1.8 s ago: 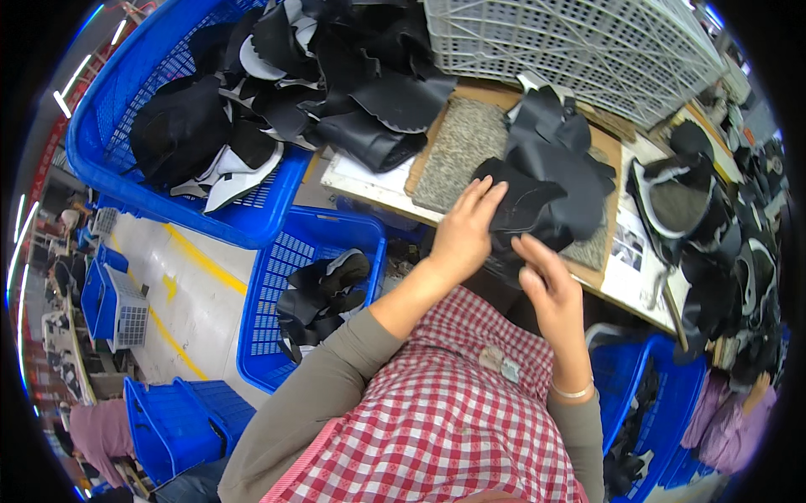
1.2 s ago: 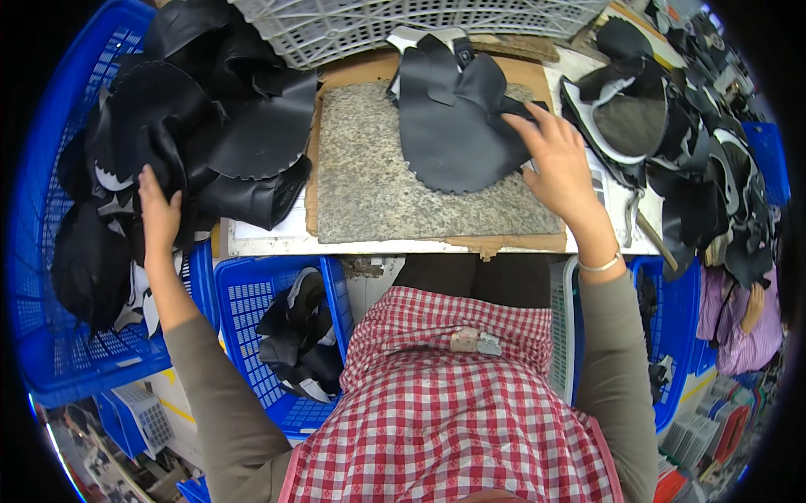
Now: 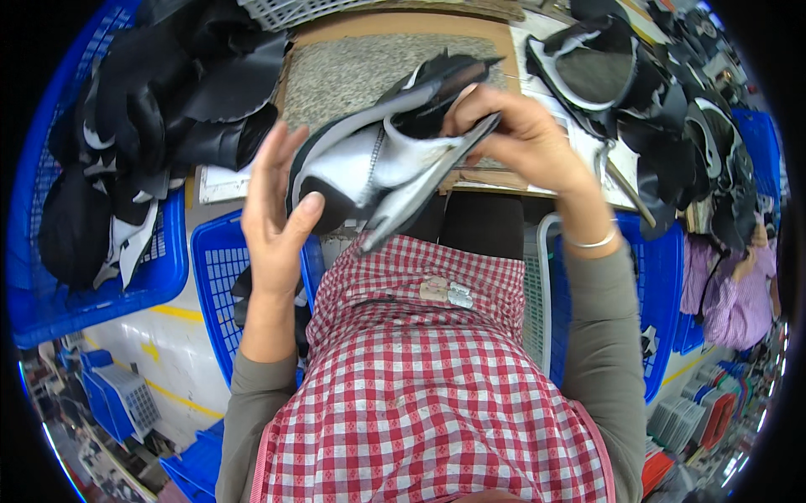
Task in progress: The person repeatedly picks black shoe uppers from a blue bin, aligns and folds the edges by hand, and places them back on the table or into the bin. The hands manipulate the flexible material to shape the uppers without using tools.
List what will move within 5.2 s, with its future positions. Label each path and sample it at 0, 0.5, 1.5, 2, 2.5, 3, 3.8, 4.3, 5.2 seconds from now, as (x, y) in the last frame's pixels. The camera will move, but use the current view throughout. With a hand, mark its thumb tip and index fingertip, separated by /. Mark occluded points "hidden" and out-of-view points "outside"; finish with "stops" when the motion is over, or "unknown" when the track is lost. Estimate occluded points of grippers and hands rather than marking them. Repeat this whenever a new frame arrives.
black leather shoe upper with grey and white lining: (393, 151) (398, 154) (434, 283) (448, 270) (478, 233) (459, 226) (458, 247) (453, 246) (448, 252)
left hand: (321, 181)/(293, 130) (335, 148)/(322, 134) (389, 330)/(402, 320) (423, 332)/(428, 324) (441, 251)/(457, 215) (452, 200)/(446, 193) (452, 209)/(451, 205) (431, 224)/(431, 200) (407, 283)/(421, 280)
right hand: (455, 150)/(450, 133) (457, 171)/(455, 144) (484, 349)/(489, 329) (503, 334)/(502, 322) (492, 280)/(498, 277) (450, 227)/(452, 226) (464, 230)/(481, 237) (466, 268)/(477, 242) (436, 248)/(437, 231)

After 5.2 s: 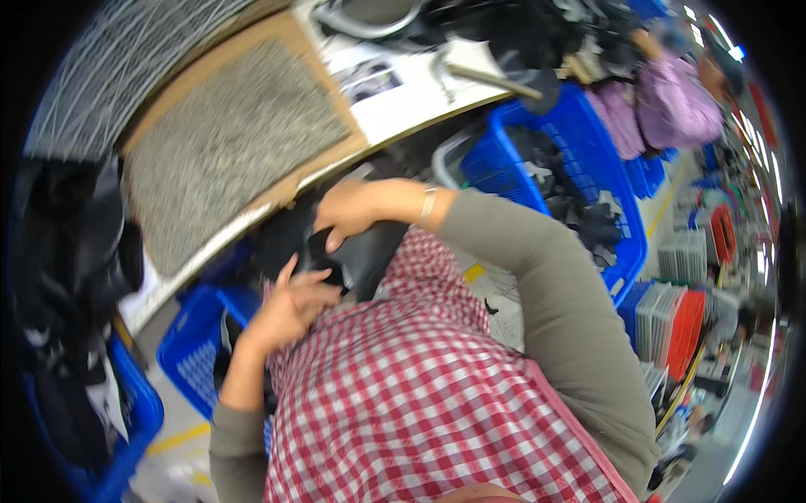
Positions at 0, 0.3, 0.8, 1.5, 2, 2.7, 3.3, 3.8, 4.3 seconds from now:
left hand: (321, 301)/(331, 290) (319, 244)/(321, 233) (323, 244)/(330, 236) (326, 247)/(332, 236) (326, 252)/(330, 241) (330, 268)/(332, 253) (345, 266)/(347, 254) (348, 261)/(348, 245) (344, 263)/(344, 232)
right hand: (331, 253)/(326, 237) (351, 254)/(344, 240) (358, 250)/(354, 237) (350, 242)/(353, 222) (349, 243)/(352, 223) (360, 243)/(362, 213) (356, 248)/(357, 216) (358, 244)/(361, 219) (368, 232)/(379, 219)

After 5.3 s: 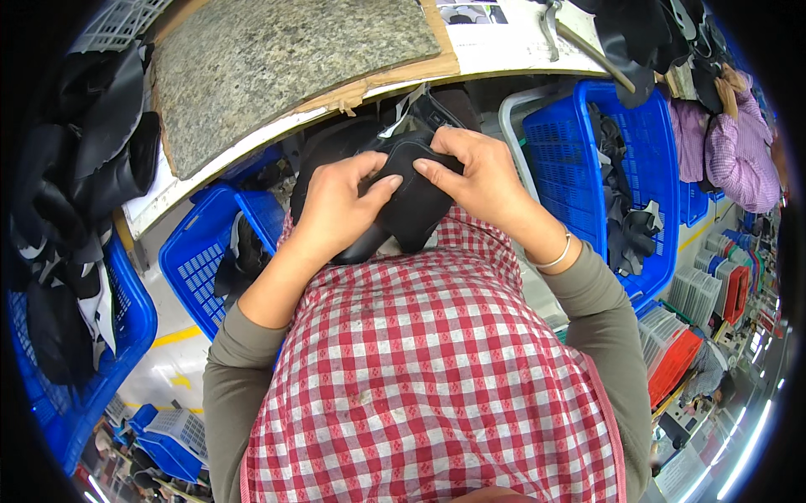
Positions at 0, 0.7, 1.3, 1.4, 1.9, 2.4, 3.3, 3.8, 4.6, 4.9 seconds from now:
black leather shoe upper with grey and white lining: (401, 186) (403, 184) (410, 202) (398, 113) (313, 3) (339, 53) (324, 66) (333, 61) (309, 96) (297, 99)
left hand: (392, 182)/(391, 168) (396, 188)/(393, 177) (339, 185)/(331, 169) (257, 94)/(250, 58) (311, 127)/(302, 64) (287, 120)/(295, 97) (268, 140)/(264, 121) (285, 125)/(291, 100) (263, 193)/(270, 171) (264, 199)/(208, 144)
right hand: (422, 166)/(438, 158) (434, 160)/(447, 161) (498, 203)/(521, 164) (505, 177)/(540, 125) (407, 27)/(396, 3) (424, 113)/(409, 100) (475, 89)/(446, 86) (389, 80)/(369, 23) (375, 135)/(343, 107) (304, 167)/(289, 155)

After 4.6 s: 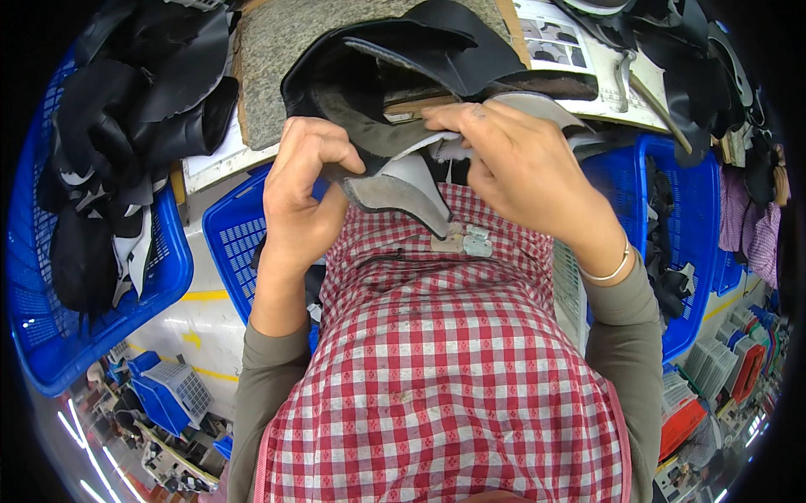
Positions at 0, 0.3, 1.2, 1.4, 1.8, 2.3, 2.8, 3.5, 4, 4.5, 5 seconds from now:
black leather shoe upper with grey and white lining: (403, 101) (396, 102) (403, 94) (399, 102) (405, 105) (421, 109) (427, 110) (447, 105) (451, 95) outside (438, 32)
left hand: (339, 180)/(354, 162) (345, 186)/(305, 122) (324, 158)/(347, 100) (326, 166)/(366, 124) (361, 182)/(377, 157) (370, 183)/(390, 150) (383, 190)/(409, 162) (375, 188)/(396, 154) (364, 174)/(385, 145) (487, 51)/outside (430, 111)/(471, 79)
right hand: (456, 152)/(434, 119) (387, 166)/(377, 152) (378, 145)/(380, 134) (399, 163)/(395, 132) (436, 156)/(423, 142) (455, 162)/(439, 146) (444, 188)/(433, 179) (460, 181)/(470, 173) (461, 166)/(465, 151) outside (472, 62)/(449, 68)

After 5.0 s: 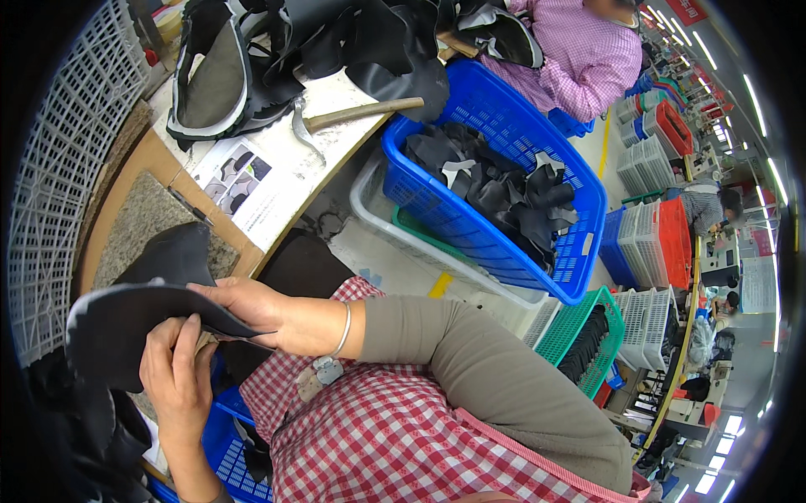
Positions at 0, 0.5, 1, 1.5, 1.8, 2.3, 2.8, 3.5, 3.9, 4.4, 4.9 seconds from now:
black leather shoe upper with grey and white lining: (157, 302) (162, 308) (158, 306) (165, 280) (167, 287) (195, 306) (194, 323) (193, 321) (199, 342) (201, 352) (201, 354)
left hand: (200, 353)/(189, 323) (210, 357)/(201, 341) (206, 349)/(199, 339) (226, 358)/(216, 330) (190, 357)/(179, 325) (203, 333)/(221, 312) (178, 345)/(181, 330) (184, 380)/(173, 359) (182, 362)/(184, 343) (179, 373)/(190, 348) (167, 382)/(178, 356)
right hand: (193, 287)/(190, 303) (193, 290)/(192, 305) (192, 280)/(188, 296) (184, 267)/(183, 285) (187, 282)/(190, 298) (199, 281)/(201, 284) (193, 305)/(197, 306) (200, 303)/(196, 304) (197, 328)/(202, 329) (199, 344)/(208, 339) (201, 346)/(207, 339)

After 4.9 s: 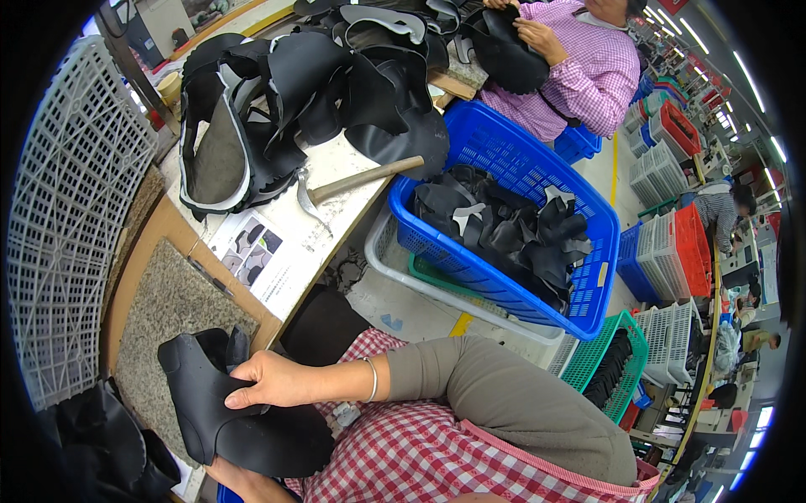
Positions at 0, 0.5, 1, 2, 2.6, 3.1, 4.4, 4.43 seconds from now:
black leather shoe upper with grey and white lining: (229, 409) (233, 402) (306, 387) (301, 410) (305, 403) (306, 403) (341, 410) (343, 407)
left hand: (198, 430)/(207, 407) (226, 453)/(228, 436) (282, 437)/(275, 426) (286, 445)/(275, 429) (314, 420)/(314, 409) (314, 422)/(313, 410) (275, 431)/(283, 422) (274, 428)/(282, 418)
right hand: (230, 406)/(235, 399) (241, 406)/(246, 390) (336, 433)/(338, 427) (338, 420)/(331, 420) (323, 416)/(331, 408) (320, 414)/(330, 410) (349, 436)/(347, 413) (355, 432)/(352, 409)

